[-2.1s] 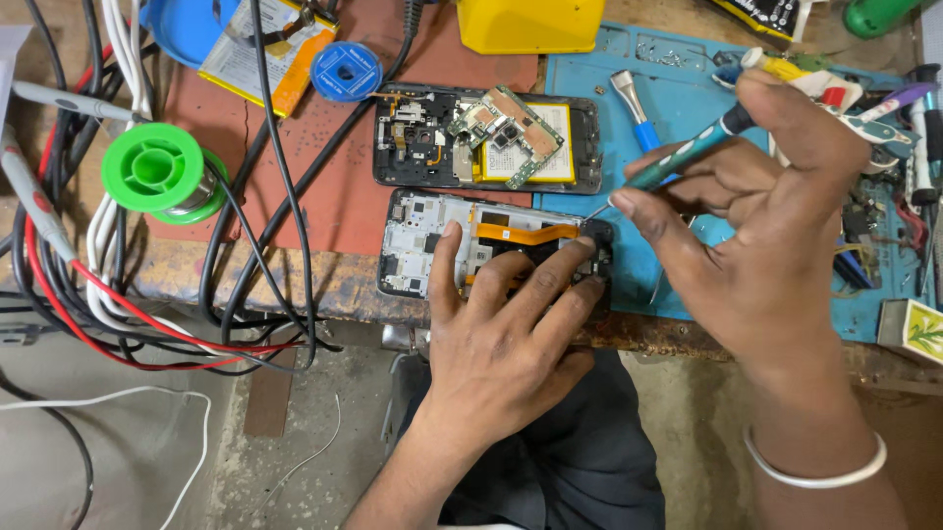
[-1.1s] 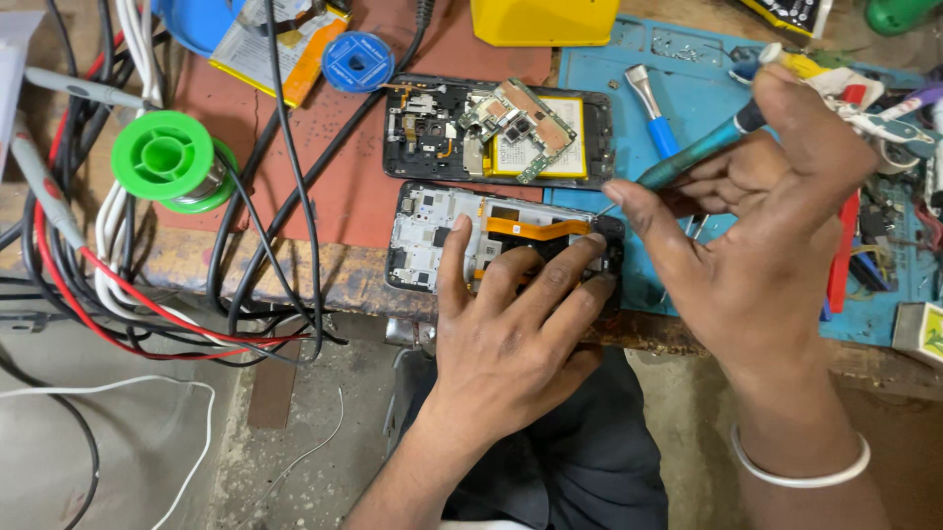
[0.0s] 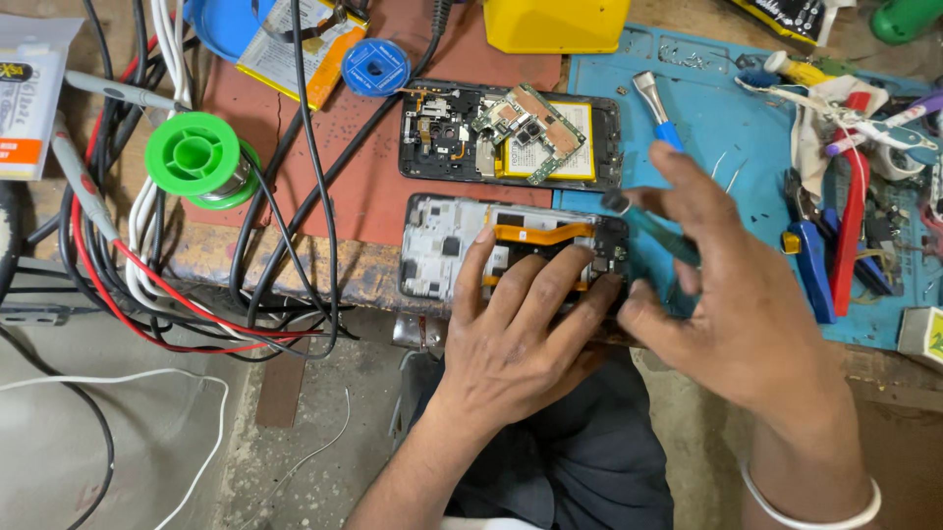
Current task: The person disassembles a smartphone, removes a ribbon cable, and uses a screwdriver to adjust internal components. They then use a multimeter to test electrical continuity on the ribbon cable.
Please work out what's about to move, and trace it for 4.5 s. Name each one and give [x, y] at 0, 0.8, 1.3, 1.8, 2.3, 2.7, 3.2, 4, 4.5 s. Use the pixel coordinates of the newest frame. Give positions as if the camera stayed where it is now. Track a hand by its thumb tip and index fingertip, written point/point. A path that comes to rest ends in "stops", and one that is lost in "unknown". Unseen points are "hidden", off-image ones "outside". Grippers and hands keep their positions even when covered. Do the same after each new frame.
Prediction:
green precision screwdriver: [663, 237] [642, 277] [733, 244] [807, 162] [803, 187] stops
metal tweezers: [722, 177] [722, 177] [722, 177] [722, 177] [785, 254] [487, 283] [502, 271] [494, 261] [493, 258]
opened phone with silver midframe: [511, 252] [514, 238] [543, 265] [543, 265] [536, 269] [532, 265] stops
left hand: [599, 339]/[612, 279] [605, 342]/[607, 296] [473, 312]/[432, 281] [492, 321]/[401, 175] [490, 328]/[387, 176] [487, 327]/[391, 182] [466, 279]/[377, 172] [459, 261]/[383, 173] [451, 263]/[414, 205]
right hand: [634, 300]/[676, 156] [604, 353]/[667, 183] [671, 281]/[713, 210] [825, 216]/[832, 162] [731, 247]/[753, 232] [505, 310]/[515, 280] [503, 285]/[506, 245] [499, 279]/[506, 242] [503, 276]/[510, 241]

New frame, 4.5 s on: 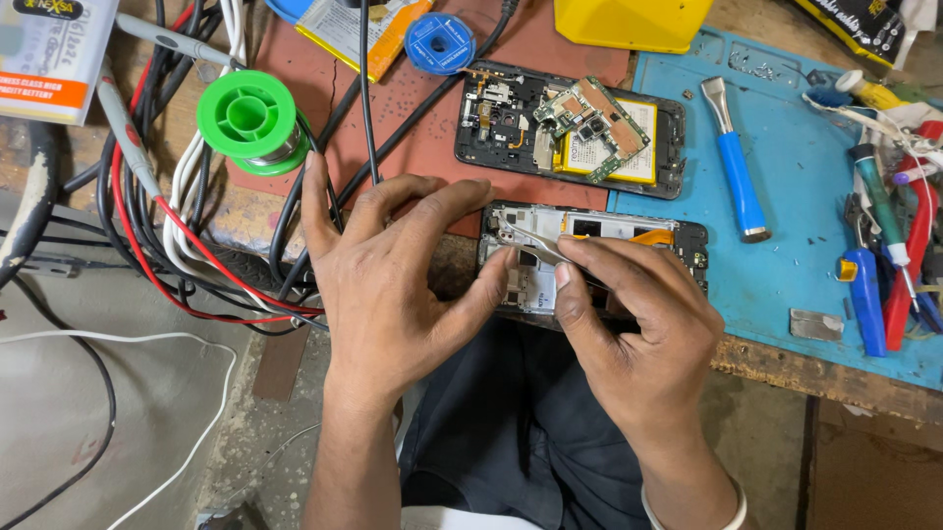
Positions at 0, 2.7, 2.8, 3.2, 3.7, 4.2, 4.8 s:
metal tweezers: [554, 253] [551, 250] [550, 250] [550, 253] [566, 251] [614, 251] [627, 223]
right hand: [560, 272]/[573, 238] [552, 279]/[571, 249] [550, 279]/[571, 249] [553, 281]/[574, 250] [572, 276]/[596, 250] [613, 266]/[637, 241] [643, 253]/[663, 219]

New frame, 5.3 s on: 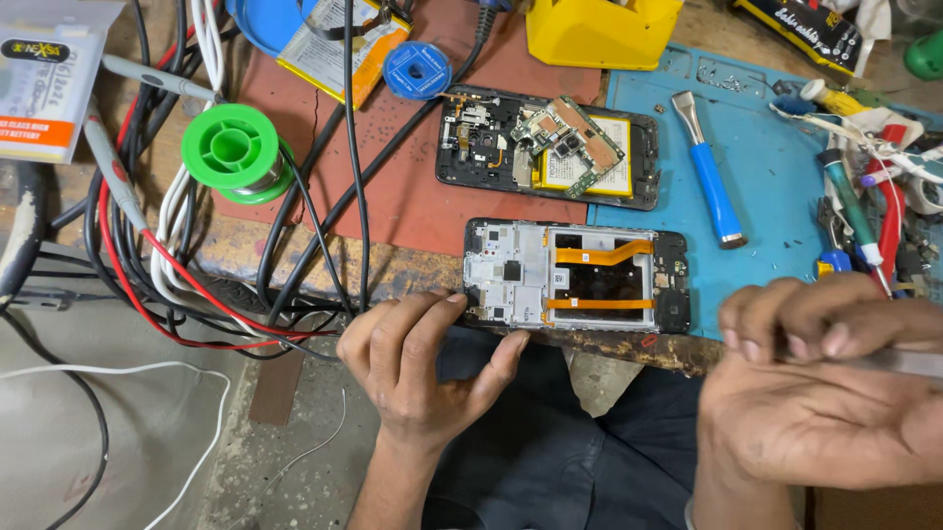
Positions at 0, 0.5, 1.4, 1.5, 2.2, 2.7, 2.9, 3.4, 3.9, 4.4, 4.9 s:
metal tweezers: [891, 362] [772, 223] [753, 206] stops
narrow orange ribbon cable: [600, 303] [600, 303] [600, 303] [600, 303] [600, 303] [602, 315] [674, 320] [730, 316] [735, 308] [746, 308] [720, 308]
wide bent orange ribbon cable: [603, 256] [603, 256] [603, 256] [603, 256] [603, 256] [603, 256] [603, 256] [603, 256] [713, 255] [667, 262] [667, 262]
left hand: [518, 328]/[456, 304] [518, 326]/[456, 300] [519, 324]/[461, 296] [518, 325]/[461, 297] [516, 324]/[460, 297] [517, 324]/[458, 293] [516, 321]/[459, 293] [639, 345]/[558, 266] [661, 321]/[648, 234] [686, 336]/[666, 244] [650, 368]/[653, 301]
right hand: outside/[818, 350] [766, 256]/[784, 221] [704, 277]/[741, 239] [659, 306]/[695, 252] [633, 337]/[639, 246] [626, 336]/[625, 270] [626, 333]/[635, 293] [673, 309]/[699, 298] [691, 300]/[734, 277] [693, 307]/[785, 237] [690, 300]/[757, 241]

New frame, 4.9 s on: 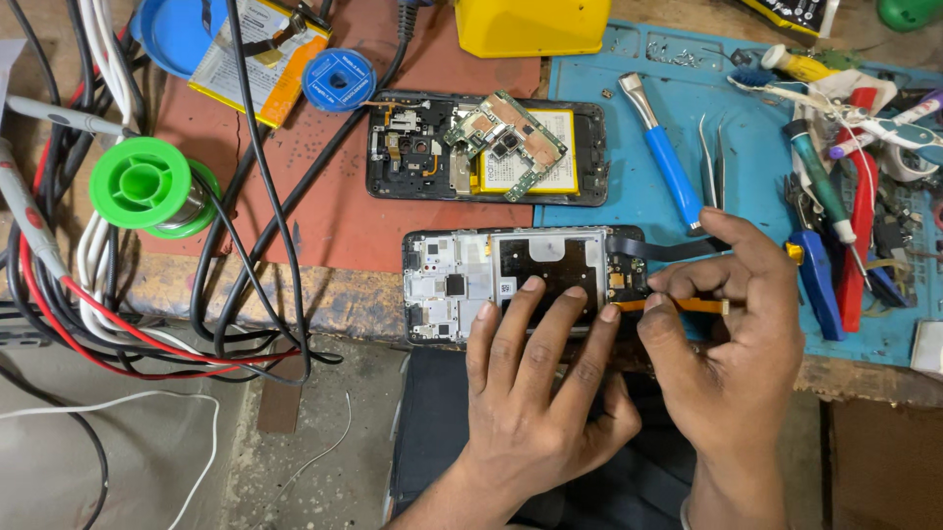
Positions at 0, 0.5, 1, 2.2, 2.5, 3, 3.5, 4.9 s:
narrow orange ribbon cable: [681, 305] [666, 317] hidden hidden hidden hidden hidden hidden
red-lead multimeter probe: [29, 218] [29, 218] [29, 218] [29, 218] [29, 218] [29, 218] outside outside
left hand: [612, 374]/[606, 304] [607, 358]/[602, 316] [560, 363]/[545, 353] [525, 363]/[505, 354] [514, 372]/[494, 367] [194, 440]/[192, 438] [18, 269]/outside outside
right hand: [651, 297]/[715, 228] [678, 294]/[759, 238] [777, 347]/[808, 288] [681, 325]/[708, 284] [591, 371]/[646, 243] [643, 344]/[685, 300] [647, 341]/[670, 319] outside

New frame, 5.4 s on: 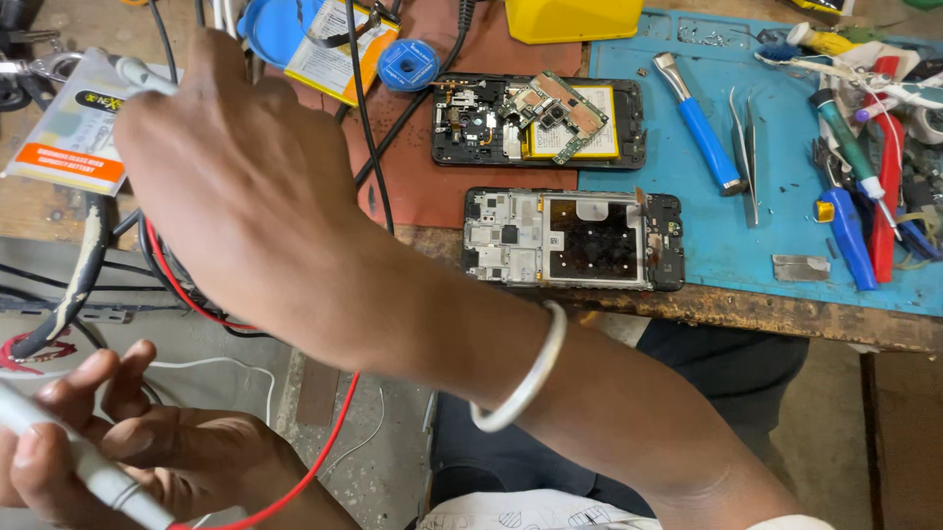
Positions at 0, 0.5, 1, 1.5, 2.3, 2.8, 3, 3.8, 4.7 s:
narrow orange ribbon cable: hidden hidden [735, 293] [680, 291] [556, 257] stops
red-lead multimeter probe: [81, 459] [468, 329] [661, 325] [623, 295] [498, 245] [499, 244] [497, 238] [546, 287] [540, 283]
black-lead multimeter probe: [144, 77] [826, 351] [906, 307] [748, 319] [715, 326] [753, 355] [748, 355] [744, 360] [739, 363]
left hand: [113, 446]/[27, 443] [471, 346]/[463, 313] [678, 341]/[689, 302] [633, 319]/[639, 292] [493, 275]/[482, 244] [499, 276]/[486, 251] [491, 281]/[479, 259] [555, 312]/[544, 293] [546, 307]/[533, 294]
right hand: [178, 152]/[196, 138] [698, 308]/[765, 324] [839, 338]/[840, 338] [685, 317]/[722, 323] [694, 302]/[708, 264] [701, 323]/[692, 306] [697, 322]/[689, 304] [689, 320]/[686, 305] [687, 320]/[682, 305]

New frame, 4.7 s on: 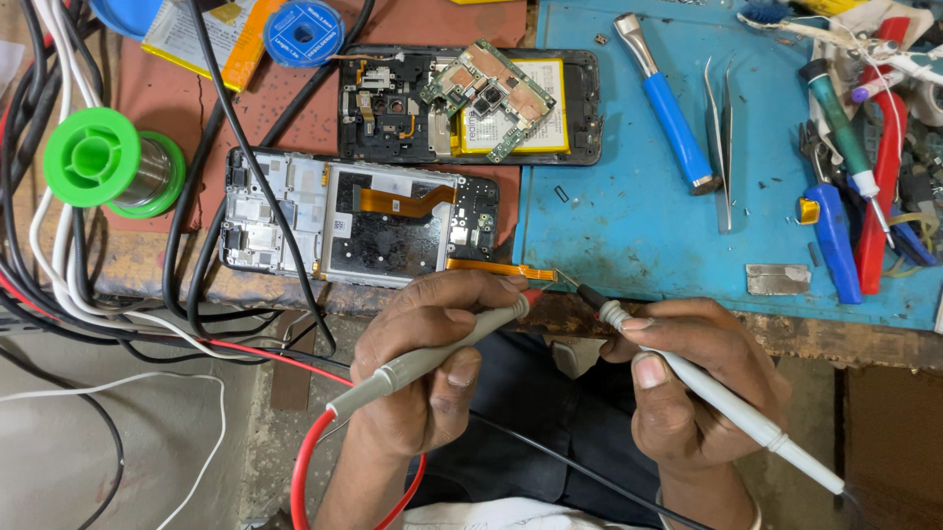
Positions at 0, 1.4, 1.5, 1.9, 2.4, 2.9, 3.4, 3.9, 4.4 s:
red-lead multimeter probe: [435, 353] [438, 320] [439, 321] [417, 321] [345, 326] [345, 321] [426, 329] [447, 330] [433, 330]
black-lead multimeter probe: [713, 392] [708, 369] [707, 370] [716, 378] [700, 384] [731, 389] [751, 393] [734, 380] [723, 381]
left hand: [469, 351]/[461, 324] [466, 332]/[428, 294] [468, 318]/[431, 298] [434, 309]/[424, 302] [331, 307]/[369, 296] [314, 294]/[365, 296] [444, 323]/[404, 294] [475, 338]/[427, 303] [461, 342]/[417, 298]
right hand: [652, 345]/[649, 320] [656, 334]/[644, 309] [653, 331]/[643, 308] [659, 335]/[650, 314] [650, 342]/[645, 315] [676, 359]/[702, 325] [648, 318]/[670, 294] [620, 310]/[636, 287] [611, 317]/[629, 290]

